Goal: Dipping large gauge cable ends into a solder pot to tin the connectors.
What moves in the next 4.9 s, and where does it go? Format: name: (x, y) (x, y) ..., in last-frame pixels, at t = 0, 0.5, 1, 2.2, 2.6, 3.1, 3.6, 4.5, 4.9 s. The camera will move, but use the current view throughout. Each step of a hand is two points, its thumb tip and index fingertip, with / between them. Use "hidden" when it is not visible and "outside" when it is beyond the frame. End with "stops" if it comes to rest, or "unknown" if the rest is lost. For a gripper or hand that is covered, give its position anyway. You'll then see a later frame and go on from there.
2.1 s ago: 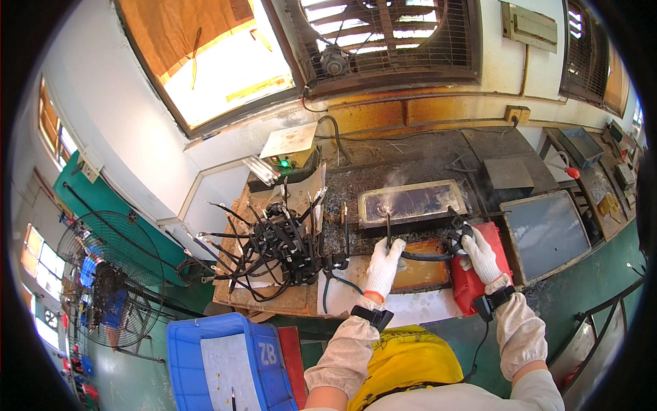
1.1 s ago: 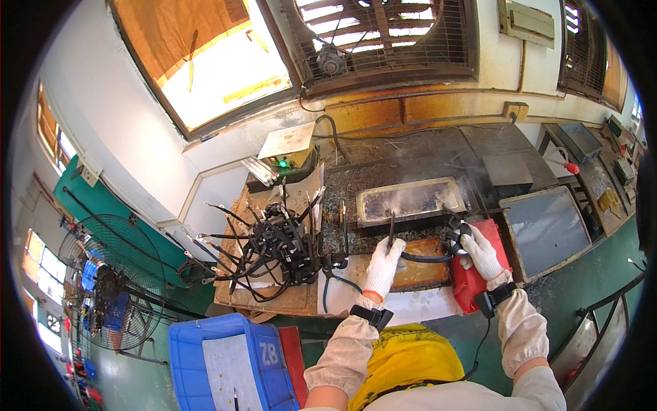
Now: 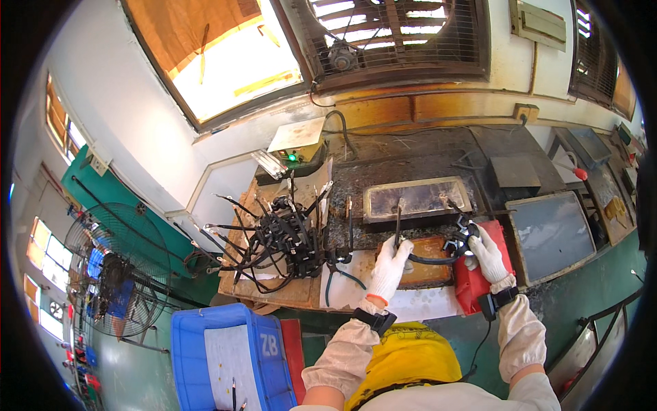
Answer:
black cable assembly with connector block and ring lugs: (457, 245) (458, 243) (467, 235) (477, 234) stops
left hand: (409, 242)/(404, 237) (409, 243)/(400, 233) (415, 244)/(401, 228) (419, 251)/(410, 240) (386, 280)/(388, 273) (407, 259)/(401, 247) (415, 250)/(410, 236) stops
right hand: (473, 239)/(470, 227) (472, 242)/(473, 225) (477, 243)/(477, 225) (483, 244)/(488, 220) stops

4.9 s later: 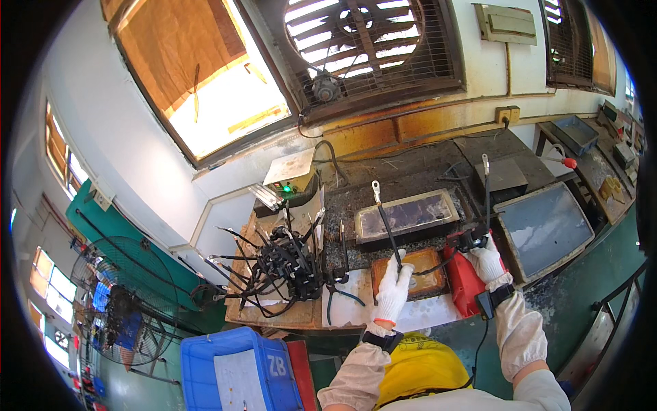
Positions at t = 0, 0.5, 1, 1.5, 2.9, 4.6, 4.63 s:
black cable assembly with connector block and ring lugs: (466, 241) (467, 241) (468, 241) (467, 242) (470, 240) (389, 249) (384, 249)
left hand: (407, 267)/(401, 253) (408, 267)/(401, 254) (408, 267)/(401, 253) (407, 267)/(400, 254) (402, 259)/(386, 246) (387, 253)/(377, 249) (378, 254)/(368, 251)

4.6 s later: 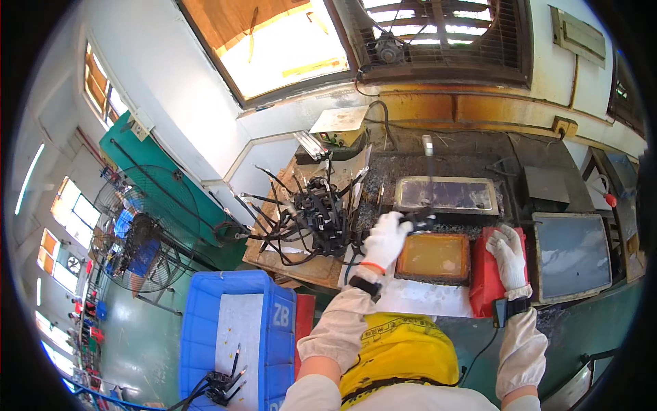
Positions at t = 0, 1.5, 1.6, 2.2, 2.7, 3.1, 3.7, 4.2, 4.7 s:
black cable assembly with connector block and ring lugs: (417, 220) (347, 208) (347, 208) (346, 202) hidden hidden hidden hidden hidden
left hand: (410, 224)/(400, 219) (361, 215)/(349, 218) (360, 216)/(347, 218) (357, 217)/(348, 214) (380, 283)/(369, 276) (376, 295)/(365, 282) stops

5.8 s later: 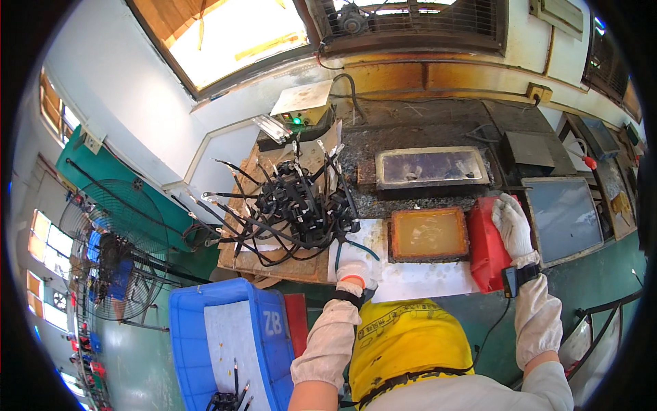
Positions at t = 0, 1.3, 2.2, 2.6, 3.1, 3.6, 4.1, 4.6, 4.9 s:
left hand: (376, 285)/(361, 273) (358, 295)/(346, 291) (272, 338)/(266, 347) stops

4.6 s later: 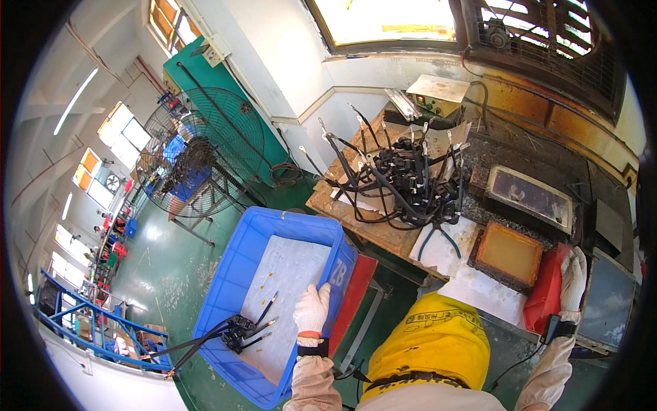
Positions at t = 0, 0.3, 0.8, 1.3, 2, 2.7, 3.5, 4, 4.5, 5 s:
black cable assembly with connector block and copper lugs: (231, 329) (231, 329) (231, 329) (231, 329) (231, 329) (234, 324) (219, 310) (352, 321) (507, 306) (532, 293)
left hand: (327, 287)/(314, 293) (328, 287)/(315, 293) (328, 286)/(315, 292) (327, 286)/(314, 292) (224, 323)/(234, 330) (236, 325)/(227, 324) (191, 307)/(205, 306) (248, 312)/(274, 320) (436, 303)/(450, 308) (401, 285)/(411, 276)
right hand: (576, 259)/(576, 247) (576, 260)/(576, 248) (576, 259)/(576, 247) (575, 258)/(574, 247) (575, 258)/(574, 245) (576, 258)/(574, 247) (574, 252)/(573, 243) (485, 309)/(483, 298) (482, 313)/(502, 283) (516, 306)/(530, 294)

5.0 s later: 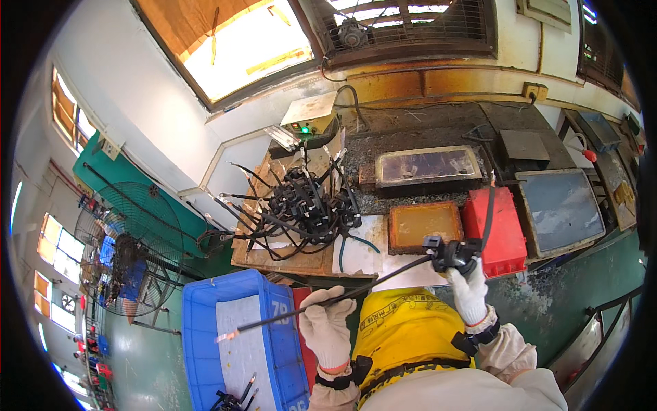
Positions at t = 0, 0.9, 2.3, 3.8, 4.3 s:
black cable assembly with connector block and copper lugs: (448, 255) (460, 278) (468, 262) (463, 206) (462, 206)
left hand: (316, 304)/(324, 292) (402, 276)/(409, 278) (408, 264)/(404, 257) (417, 206)/(410, 198) (412, 207)/(407, 201)
right hand: (450, 269)/(459, 251) (470, 281)/(470, 262) (480, 262)/(480, 244) (475, 203)/(474, 199) (473, 203)/(471, 201)

